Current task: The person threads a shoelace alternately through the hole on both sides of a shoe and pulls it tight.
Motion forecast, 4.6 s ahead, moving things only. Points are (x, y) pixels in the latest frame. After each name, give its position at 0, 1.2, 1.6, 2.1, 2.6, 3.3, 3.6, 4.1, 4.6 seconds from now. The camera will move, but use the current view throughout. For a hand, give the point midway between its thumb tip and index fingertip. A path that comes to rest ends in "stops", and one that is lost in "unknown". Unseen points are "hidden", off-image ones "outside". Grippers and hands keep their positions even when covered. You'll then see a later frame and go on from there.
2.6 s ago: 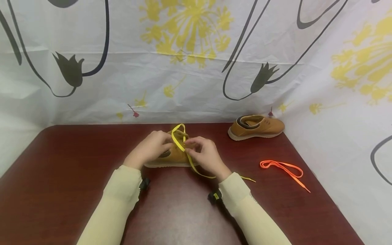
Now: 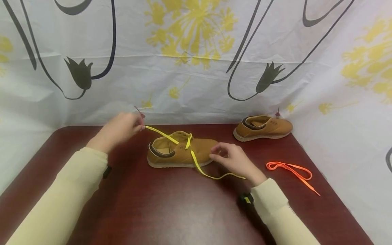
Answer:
yellow shoelace: (189, 146) (193, 153) (192, 156) (192, 160) (191, 159) (194, 148) (186, 142) (184, 142) (188, 145)
left hand: (147, 128) (155, 139) (166, 132) (183, 133) (187, 136) (185, 133) stops
right hand: (214, 155) (245, 197) (240, 209) (224, 201) (205, 149) (192, 109) (186, 114) (187, 117) (189, 122)

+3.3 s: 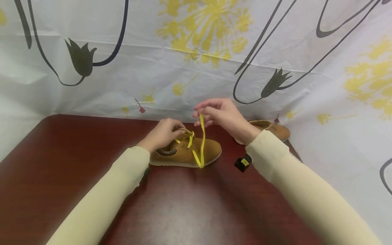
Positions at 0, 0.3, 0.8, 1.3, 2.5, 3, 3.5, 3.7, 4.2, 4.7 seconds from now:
yellow shoelace: (200, 148) (191, 142) (187, 142) (190, 144) stops
right hand: (201, 109) (193, 113) (192, 116) (193, 121) (190, 126) (191, 127) (190, 128) (190, 128) (192, 128) (198, 136)

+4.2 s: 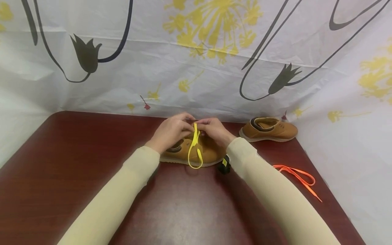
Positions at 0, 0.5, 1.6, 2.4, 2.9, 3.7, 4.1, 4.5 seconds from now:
yellow shoelace: (194, 142) (194, 143) (196, 141) (192, 138) (188, 140) (184, 143) (179, 140) (182, 137)
left hand: (197, 133) (197, 133) (190, 139) (175, 151) (163, 155) (176, 163) (178, 154) (179, 140)
right hand: (197, 126) (203, 133) (203, 135) (202, 135) (202, 135) (189, 133) (182, 151) (187, 139)

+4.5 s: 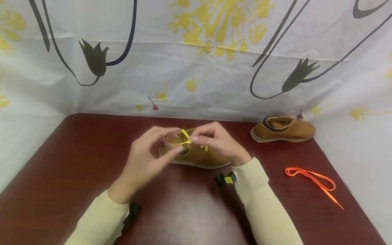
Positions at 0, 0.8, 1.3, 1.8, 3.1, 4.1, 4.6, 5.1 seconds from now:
yellow shoelace: (189, 140) (198, 139) (199, 141) (198, 143) (199, 142) (201, 141) stops
left hand: (185, 143) (197, 148) (197, 149) (197, 149) (198, 149) (197, 148) (200, 149) (201, 149)
right hand: (194, 142) (202, 134) (204, 140) (203, 144) (201, 141) stops

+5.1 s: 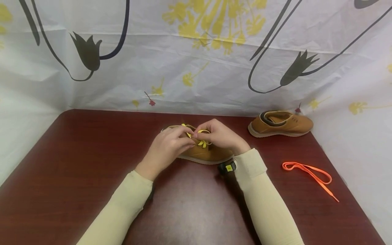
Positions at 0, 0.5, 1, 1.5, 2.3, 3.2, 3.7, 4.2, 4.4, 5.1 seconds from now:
yellow shoelace: (201, 138) (201, 139) (197, 136) (199, 137) (195, 140) (192, 143) stops
left hand: (198, 145) (199, 141) (197, 145) (198, 137) (185, 156) (187, 172) (185, 178) (187, 175) (187, 140) (186, 121)
right hand: (197, 139) (196, 136) (216, 134) (207, 149) (207, 148) (210, 144) (208, 131) (199, 129) stops

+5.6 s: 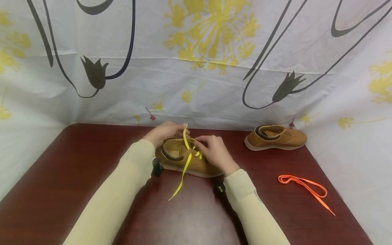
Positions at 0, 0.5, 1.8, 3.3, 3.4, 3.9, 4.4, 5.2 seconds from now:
left hand: (190, 129) (194, 127) (190, 146) (194, 143) (194, 143) (193, 141) stops
right hand: (196, 142) (197, 141) (198, 139) (199, 138) (198, 139) (196, 139) (198, 137) (198, 129)

